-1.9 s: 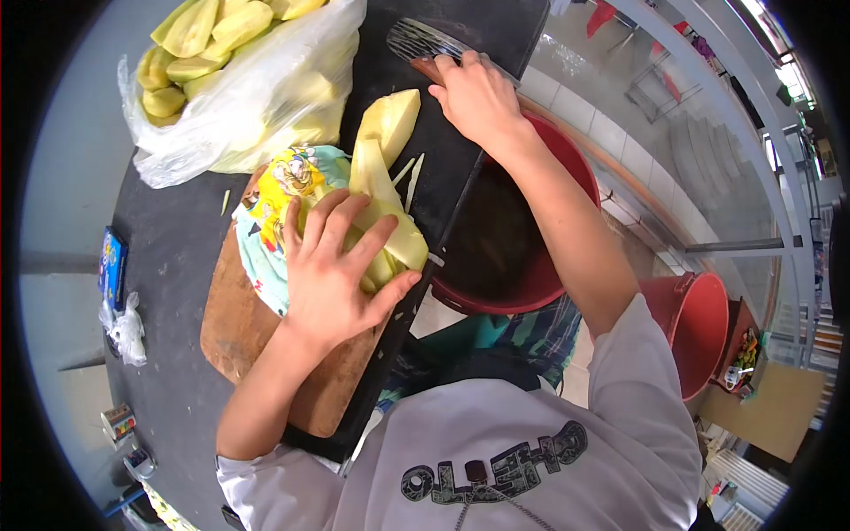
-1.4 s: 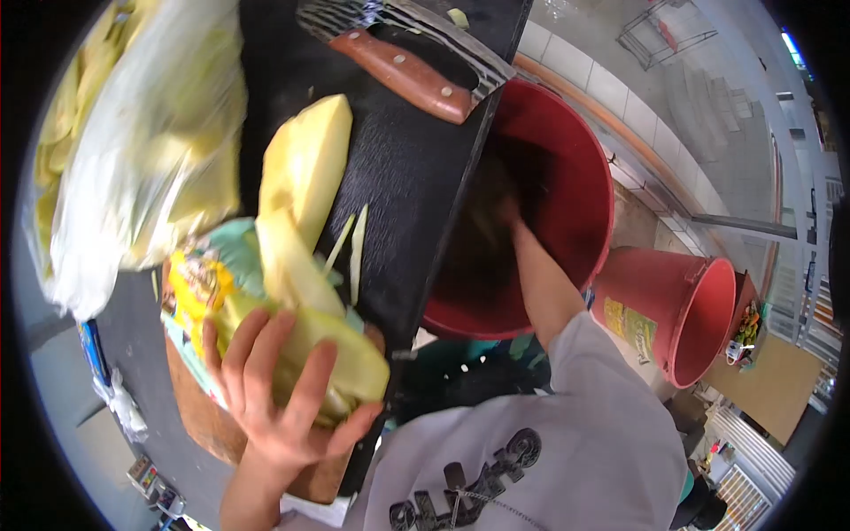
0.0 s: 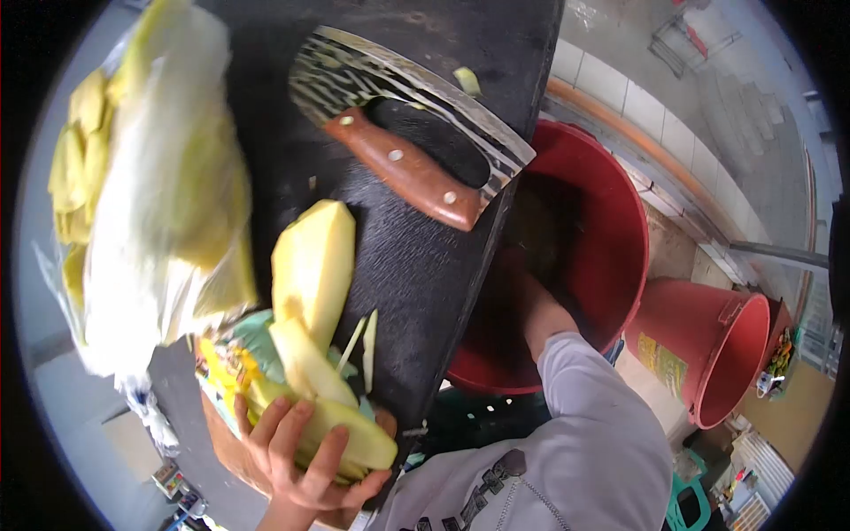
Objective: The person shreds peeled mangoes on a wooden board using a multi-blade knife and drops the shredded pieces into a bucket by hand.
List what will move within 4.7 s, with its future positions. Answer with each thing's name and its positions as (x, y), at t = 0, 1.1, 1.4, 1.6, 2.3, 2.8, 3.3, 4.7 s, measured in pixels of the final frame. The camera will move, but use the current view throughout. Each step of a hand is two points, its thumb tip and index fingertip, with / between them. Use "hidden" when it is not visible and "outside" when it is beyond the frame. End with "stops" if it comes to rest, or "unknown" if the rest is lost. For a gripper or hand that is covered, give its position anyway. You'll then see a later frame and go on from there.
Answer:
stack of thin mango slices: (323, 425) (321, 468) (316, 467) (309, 470) (311, 469) (300, 475) (307, 485) (308, 478)
thin mango slice: hidden (470, 456) (437, 447) (421, 486) (384, 499) (309, 494) (346, 498) (323, 465)
left hand: (379, 465)/(333, 432) (350, 476)/(271, 458) (349, 480)/(273, 460) (343, 478)/(269, 464) (349, 480)/(281, 466) (343, 487)/(269, 472) (344, 485)/(253, 462) (343, 483)/(262, 467)
right hand: (495, 254)/(497, 248) (404, 443)/(445, 441) (376, 430)/(405, 430) (359, 462)/(399, 477) (311, 478)/(328, 483) (254, 485)/(220, 456) (332, 482)/(317, 500) (333, 469)/(332, 486)

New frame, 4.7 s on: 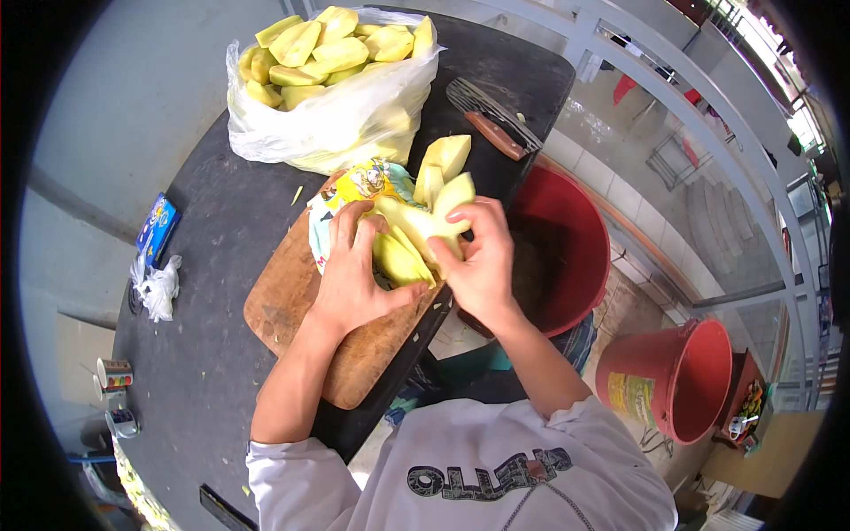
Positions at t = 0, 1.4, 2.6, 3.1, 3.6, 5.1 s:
wooden-handled patterned knife: (493, 118) (493, 118) (493, 118) (493, 118) (480, 108) (398, 222)
left hand: (415, 285)/(383, 223) (434, 290)/(400, 214) (436, 286)/(415, 219) (435, 287)/(405, 211) (433, 285)/(434, 237) (401, 285)/(407, 248)
right hand: (434, 240)/(451, 218) (412, 241)/(408, 227) (452, 222)/(450, 205) (408, 223)/(398, 199) (494, 134)/(497, 117) (460, 271)/(442, 219)

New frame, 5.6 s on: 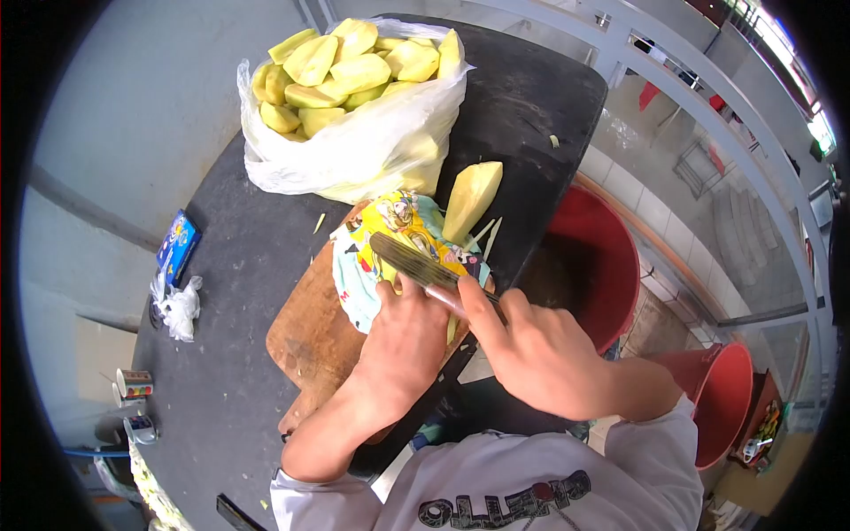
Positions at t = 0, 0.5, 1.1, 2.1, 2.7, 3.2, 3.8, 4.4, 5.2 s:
wooden-handled patterned knife: (429, 276) (437, 260) (427, 273) (451, 272) (428, 277) (417, 279) (411, 299) (415, 316) (396, 305)
stack of thin mango slices: (425, 295) (419, 276) (415, 277) (422, 282) (422, 276) (420, 271) (413, 271) stops
left hand: (419, 326)/(434, 296) (426, 330)/(430, 296) (422, 328)/(428, 285) (416, 329)/(427, 298) (412, 335)/(421, 299) (420, 333)/(422, 300) (411, 332)/(413, 305) (408, 331)/(414, 313) (414, 332)/(415, 319)
right hand: (492, 333)/(470, 276) (500, 312)/(478, 254) (507, 339)/(460, 273) (505, 340)/(453, 279) (501, 344)/(454, 278) (486, 333)/(444, 273) (474, 343)/(440, 289) (484, 350)/(449, 294) (455, 335)/(434, 283)

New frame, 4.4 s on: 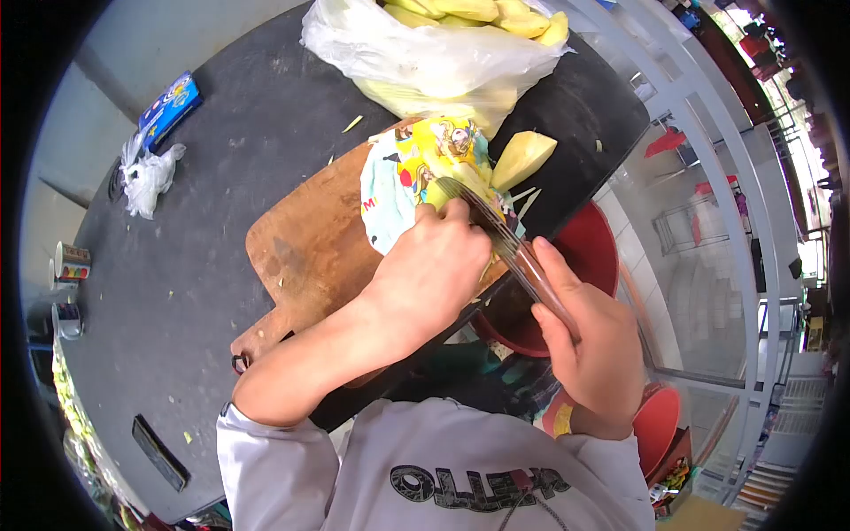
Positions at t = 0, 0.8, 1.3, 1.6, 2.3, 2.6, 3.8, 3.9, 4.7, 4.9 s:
wooden-handled patterned knife: (505, 243) (481, 225) (486, 236) (478, 221) (485, 232) (475, 224) (459, 228) (460, 233) (460, 230) (449, 215)
left hand: (442, 266)/(453, 248) (450, 268)/(452, 255) (441, 268)/(448, 257) (451, 266)/(451, 255) (447, 269)/(445, 262) (448, 265)/(447, 259) (428, 275)/(441, 258) (428, 275)/(441, 257) (435, 274)/(437, 264) (435, 273)/(438, 266)
right hand: (536, 305)/(534, 235) (503, 282)/(509, 220) (508, 297)/(520, 226) (500, 288)/(509, 224) (507, 297)/(516, 230) (494, 285)/(505, 219) (477, 288)/(486, 222) (482, 295)/(489, 227) (489, 293)/(493, 225) (475, 273)/(480, 211)

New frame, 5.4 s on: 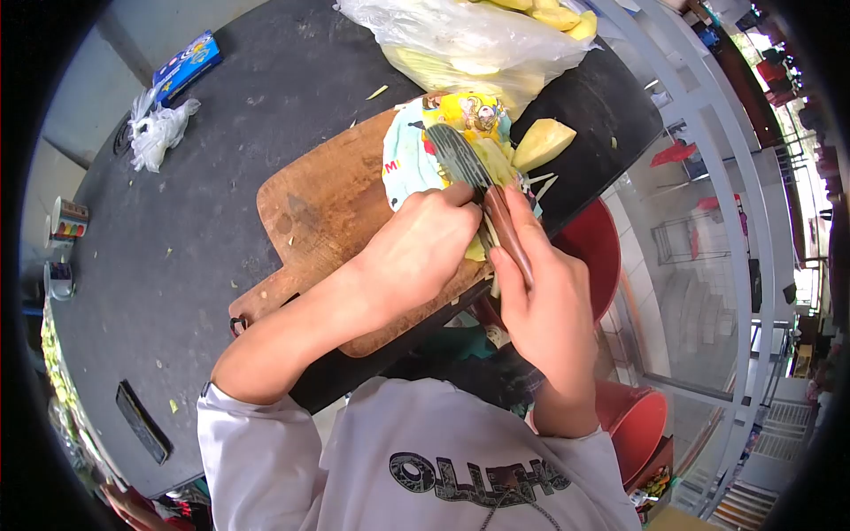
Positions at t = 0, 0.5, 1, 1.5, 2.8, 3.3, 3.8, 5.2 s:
wooden-handled patterned knife: (481, 189) (484, 190) (497, 184) (512, 200) (495, 195) (496, 196) (494, 192) (602, 281)
yellow and mint cartoon-print cloth: (428, 146) (428, 146) (428, 146) (428, 146) (428, 146) (428, 146) (428, 146) (489, 128)
stack of thin mango slices: (491, 175) (497, 175) (496, 164) (501, 168) (499, 167) (499, 165) (503, 163) (522, 214)
left hand: (451, 248)/(465, 227) (452, 246)/(462, 228) (481, 239)/(486, 223) (490, 234)/(494, 218) (485, 241)/(486, 227) (477, 253)/(479, 242) (486, 244)/(481, 242) (479, 233)/(496, 138)
right hand: (502, 252)/(513, 186) (502, 249)/(517, 183) (537, 231)/(534, 172) (548, 255)/(545, 192) (523, 249)/(527, 188) (523, 250)/(531, 186) (517, 241)/(527, 183) (607, 313)/(617, 292)

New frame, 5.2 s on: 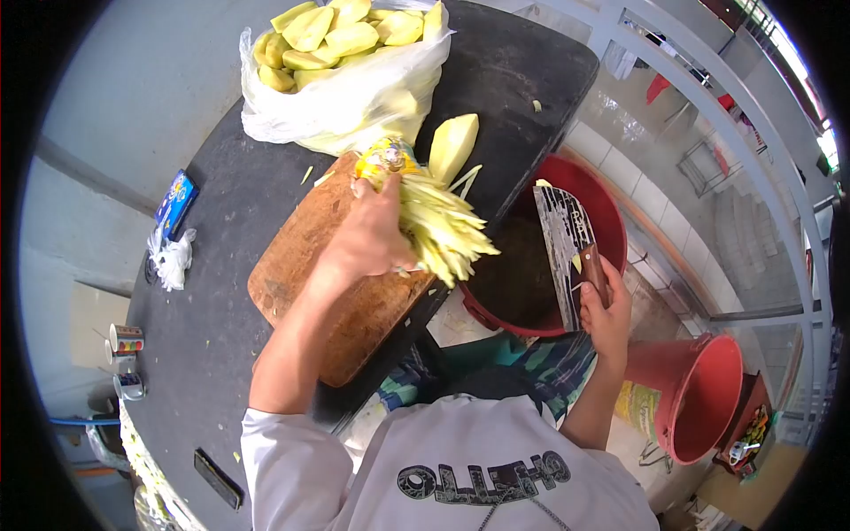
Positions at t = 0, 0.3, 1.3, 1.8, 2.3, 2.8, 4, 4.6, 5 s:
wooden-handled patterned knife: (568, 252) (579, 257) (571, 245) (560, 246) (570, 256) (584, 282) (589, 275) (550, 267) (419, 265)
yellow and mint cartoon-print cloth: (385, 166) (495, 176) (481, 134) (384, 239) stops
stack of thin mango slices: (441, 226) (535, 232) hidden hidden hidden hidden hidden hidden hidden
large peeled mango wedge: (453, 146) (453, 146) (453, 146) (453, 146) (453, 146) (453, 146) (468, 161) (402, 210) (365, 236)
left hand: (405, 258)/(391, 173) (494, 230)/(488, 157) (471, 157)/(457, 58) (355, 304)/(331, 243) (529, 273)/(580, 268) (533, 245)/(584, 222) (442, 161)/(465, 146) (403, 171)/(387, 162) (372, 249)/(337, 204)
right hand: (583, 284)/(592, 257) (588, 286)/(599, 262) (575, 270)/(587, 259) (562, 275)/(576, 259) (570, 303)/(578, 281) (587, 324)/(594, 302) (600, 315)/(613, 301) (563, 321)/(584, 295) (457, 325)/(467, 269)

